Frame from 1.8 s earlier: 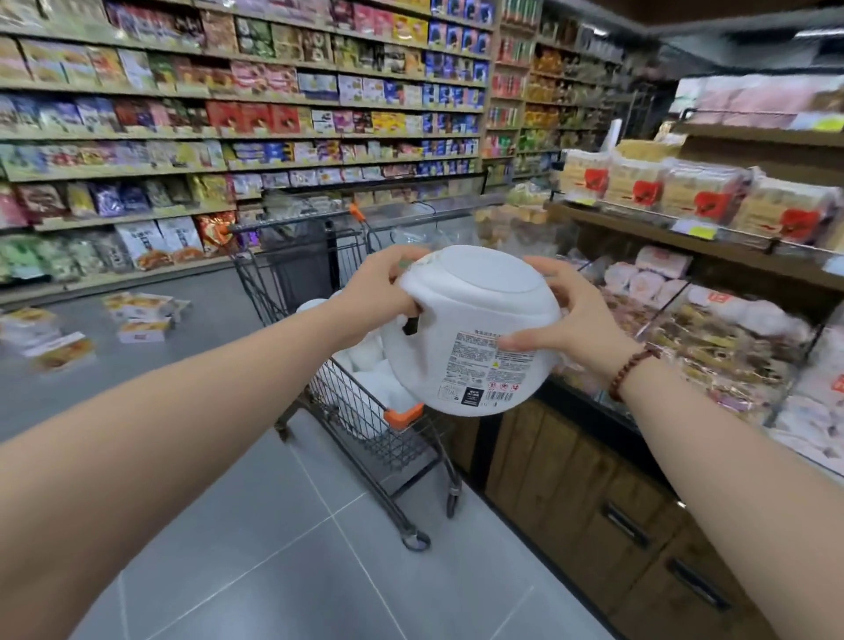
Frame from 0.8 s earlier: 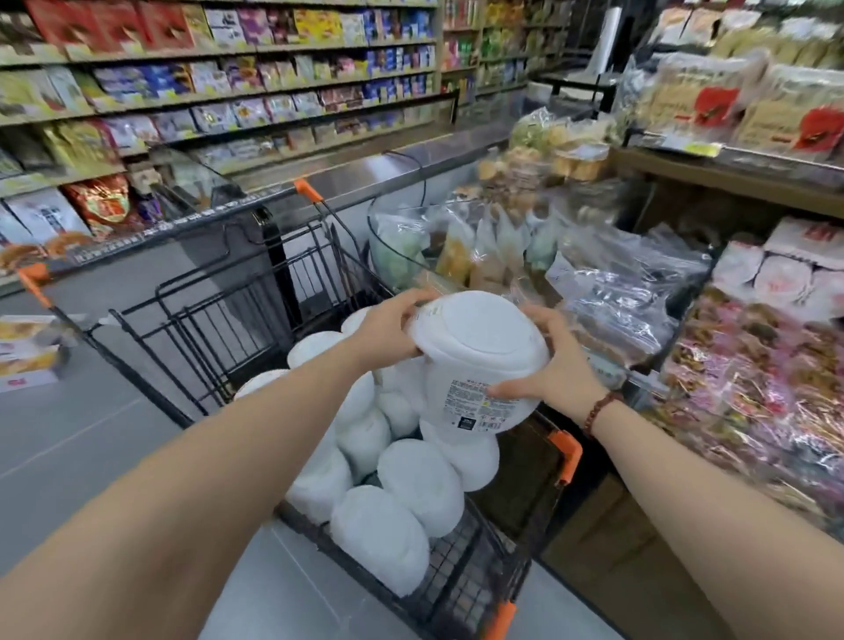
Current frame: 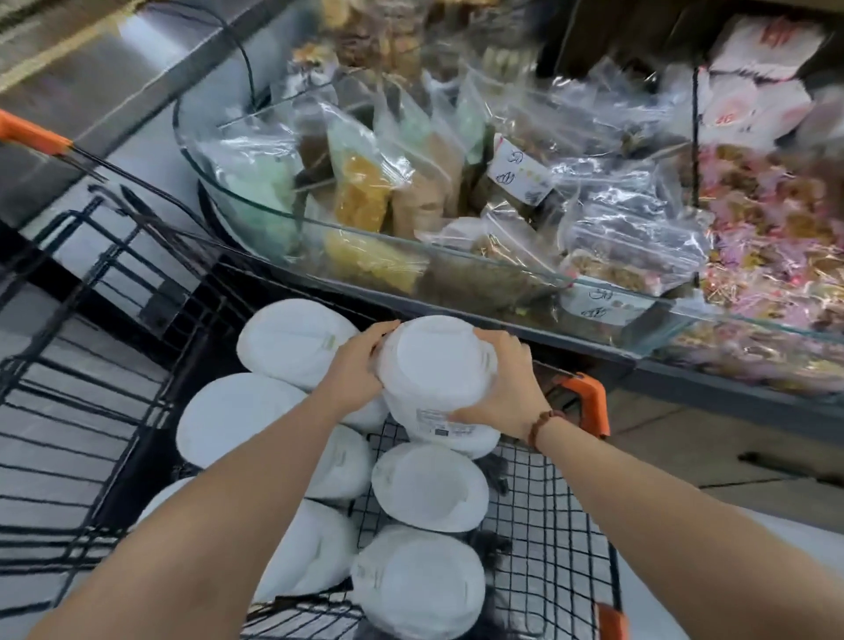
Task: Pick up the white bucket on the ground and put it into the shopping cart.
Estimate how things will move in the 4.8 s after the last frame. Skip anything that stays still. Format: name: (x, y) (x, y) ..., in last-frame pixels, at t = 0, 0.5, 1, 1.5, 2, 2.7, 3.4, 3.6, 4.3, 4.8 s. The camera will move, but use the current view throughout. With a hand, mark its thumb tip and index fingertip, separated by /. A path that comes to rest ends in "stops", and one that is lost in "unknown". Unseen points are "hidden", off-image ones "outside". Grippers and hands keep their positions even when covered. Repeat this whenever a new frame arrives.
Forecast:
white plastic bucket with label: (437, 376) (425, 370) (435, 386) (472, 424) hidden hidden hidden hidden hidden hidden
left hand: (395, 371)/(397, 322) (399, 377)/(390, 316) (394, 364)/(411, 317) (782, 489)/(791, 436) unknown
right hand: (434, 413)/(459, 353) (428, 416)/(463, 333) (457, 417)/(505, 337) outside unknown

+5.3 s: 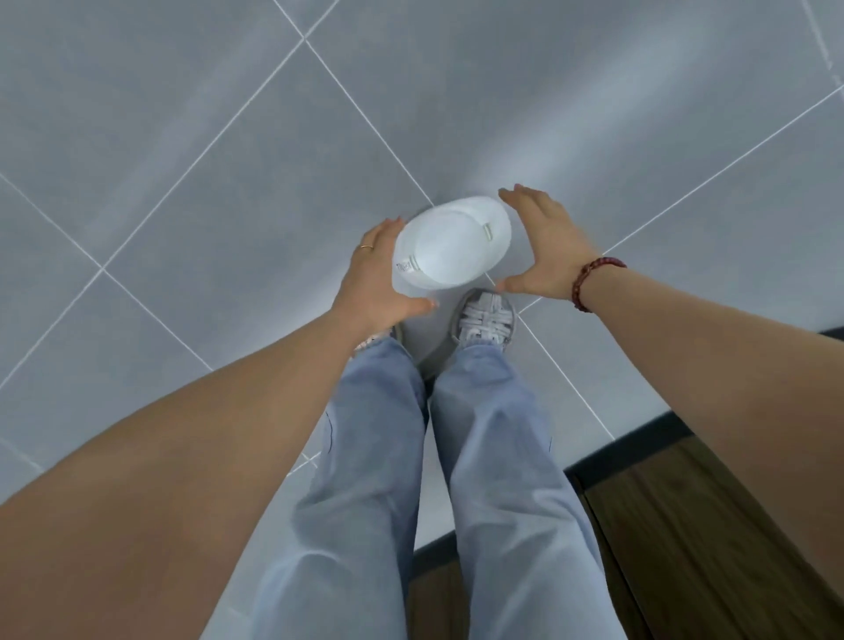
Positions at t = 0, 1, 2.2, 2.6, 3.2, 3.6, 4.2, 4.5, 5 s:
left hand: (435, 303)/(397, 218) (434, 284)/(425, 195) unknown
right hand: (496, 286)/(504, 189) (468, 267)/(467, 189) unknown

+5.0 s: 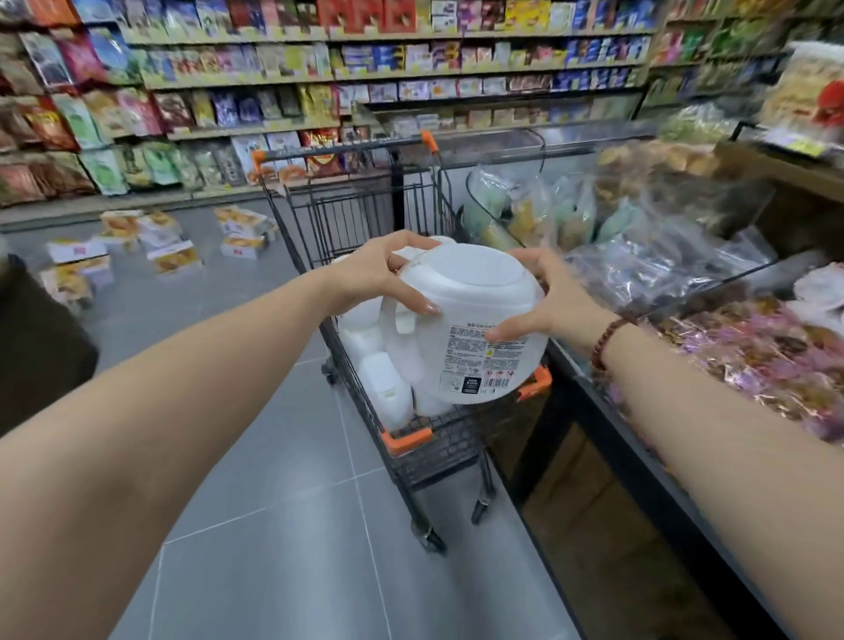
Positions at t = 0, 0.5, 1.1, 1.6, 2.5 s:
white plastic bucket with label: (464, 323) (409, 287) (425, 292) (415, 286) (418, 306)
left hand: (430, 313)/(441, 260) (382, 273)/(412, 241) (402, 279)/(436, 259) (395, 279)/(436, 269) (389, 300)/(434, 291)
right hand: (487, 336)/(504, 261) (422, 301)/(454, 255) (424, 303)/(465, 278) (398, 291)/(453, 283) (402, 328)/(456, 310)

